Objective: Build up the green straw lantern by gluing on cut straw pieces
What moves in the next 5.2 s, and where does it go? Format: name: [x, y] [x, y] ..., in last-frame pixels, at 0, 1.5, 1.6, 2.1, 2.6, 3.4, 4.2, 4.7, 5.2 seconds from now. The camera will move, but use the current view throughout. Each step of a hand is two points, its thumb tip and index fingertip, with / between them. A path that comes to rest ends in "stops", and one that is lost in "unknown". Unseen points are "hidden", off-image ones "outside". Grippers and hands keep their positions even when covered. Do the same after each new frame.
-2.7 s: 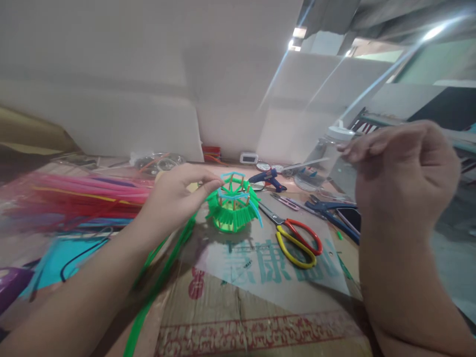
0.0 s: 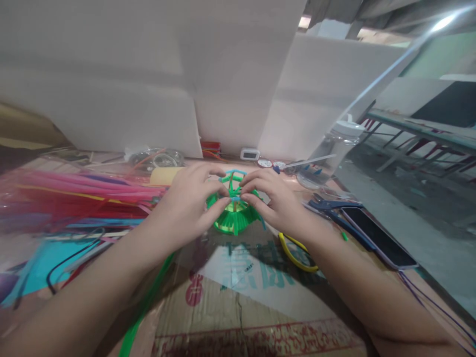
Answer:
right hand: [240, 196]/[240, 199] [243, 198]/[240, 198] [244, 198]/[240, 193] [248, 203]/[247, 203] [252, 203]/[251, 195] [243, 207]/[239, 203] [246, 199]/[241, 200] [249, 200]/[242, 206] [247, 201]/[243, 205]

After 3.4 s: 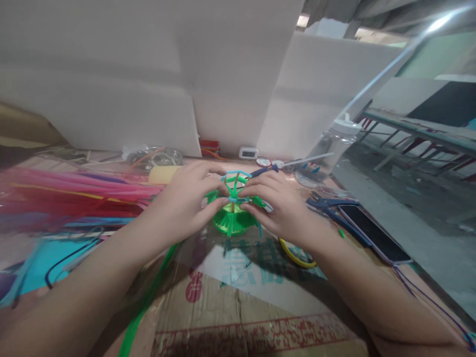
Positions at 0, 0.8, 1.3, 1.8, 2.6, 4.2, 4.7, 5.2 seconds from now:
green straw lantern: [234, 206] [235, 206] [235, 206] [235, 207] [238, 206] [248, 205] stops
blue hot glue gun: [264, 171] [264, 171] [264, 171] [264, 171] [264, 171] [319, 195] [308, 203] [305, 203]
left hand: [226, 199]/[226, 199] [226, 199]/[227, 199] [228, 199]/[228, 199] [228, 199]/[227, 200] [214, 175]/[205, 195] [247, 204]/[248, 193] [244, 200]/[243, 198] [245, 199]/[240, 198]
right hand: [242, 204]/[238, 201] [245, 197]/[240, 198] [248, 198]/[241, 203] [246, 199]/[242, 203] [277, 184]/[278, 185] [301, 209]/[295, 211] [295, 216]/[292, 215] unknown

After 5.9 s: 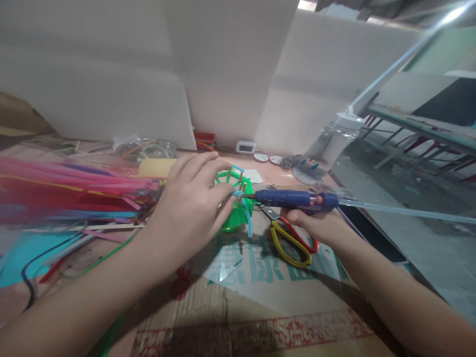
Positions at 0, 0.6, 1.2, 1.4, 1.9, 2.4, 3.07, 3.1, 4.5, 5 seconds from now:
blue hot glue gun: [295, 200] [295, 200] [299, 200] [306, 183] [273, 166] [263, 168] stops
left hand: [234, 195]/[230, 194] [235, 194]/[231, 194] [235, 193]/[229, 193] [236, 194]/[231, 191] [235, 195]/[234, 184] [230, 192]/[234, 185] [229, 190]/[233, 185] [230, 190]/[234, 185] [233, 196]/[233, 193] [234, 199]/[240, 190]
right hand: [277, 211]/[281, 212] [279, 211]/[281, 211] [287, 211]/[286, 218] [291, 192]/[282, 206] [266, 173]/[268, 173] [260, 176]/[262, 172] [282, 176]/[278, 178] [276, 181]/[271, 182] [240, 202]/[235, 203] [239, 202]/[235, 203]

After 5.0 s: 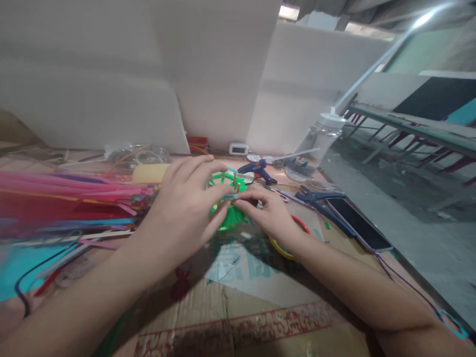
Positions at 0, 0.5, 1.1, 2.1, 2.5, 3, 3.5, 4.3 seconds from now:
short light blue straw piece: hidden hidden hidden [243, 233] [236, 245] [238, 255] [236, 261] [236, 262]
left hand: [228, 198]/[234, 190] [194, 165]/[186, 185] [201, 227]/[188, 222] [188, 224]/[193, 227] [223, 257]/[220, 264] [225, 259]/[230, 258] [226, 263]/[229, 260] [227, 262]/[227, 264]
right hand: [234, 202]/[230, 203] [266, 184]/[270, 206] [259, 199]/[258, 211] [261, 230]/[260, 237] [250, 248]/[247, 248] [251, 257]/[246, 255] [244, 260]/[241, 257] [243, 265]/[239, 266]

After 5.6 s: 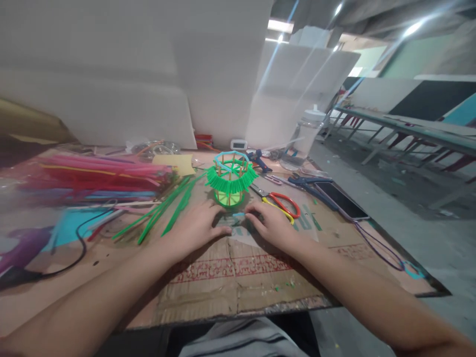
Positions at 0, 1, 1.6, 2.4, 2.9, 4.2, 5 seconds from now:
short light blue straw piece: [238, 217] [236, 160] [246, 168] [239, 182] [239, 183] [243, 180] [241, 196]
left hand: [230, 228]/[228, 214] [224, 159]/[229, 159] [229, 170]/[231, 165] [225, 168]/[226, 167] [227, 165]/[225, 168] [221, 163]/[226, 159] [241, 176]/[244, 169]
right hand: [247, 214]/[244, 215] [250, 160]/[243, 164] [254, 165]/[249, 168] [236, 180]/[226, 176] [234, 179]/[227, 178] [236, 174]/[233, 170] [240, 183]/[233, 186]

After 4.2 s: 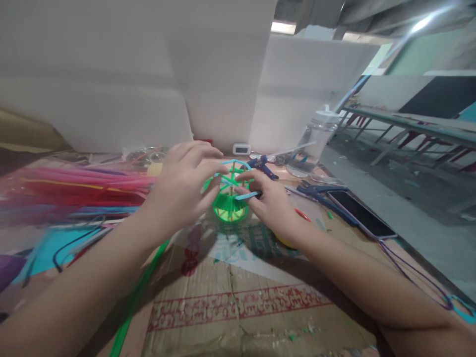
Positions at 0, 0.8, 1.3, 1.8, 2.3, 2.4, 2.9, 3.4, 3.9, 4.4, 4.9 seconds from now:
short light blue straw piece: [247, 195] [244, 218] [248, 164] [235, 180] [237, 181] [236, 181] [234, 180] [238, 183] stops
left hand: [220, 178]/[227, 172] [244, 196]/[248, 185] [214, 169]/[227, 163] [223, 178]/[228, 173] [226, 180]/[224, 179] [223, 177]/[214, 186] [222, 174]/[225, 177] [226, 183]/[233, 184] [227, 185]/[232, 186] [226, 185]/[231, 187] [227, 183]/[233, 181]
right hand: [238, 189]/[235, 182] [243, 202]/[235, 204] [262, 167]/[248, 166] [245, 172]/[242, 177] [247, 172]/[242, 178] [246, 173]/[241, 179] [246, 173]/[240, 180] [244, 174]/[240, 181] [249, 176]/[247, 179] stops

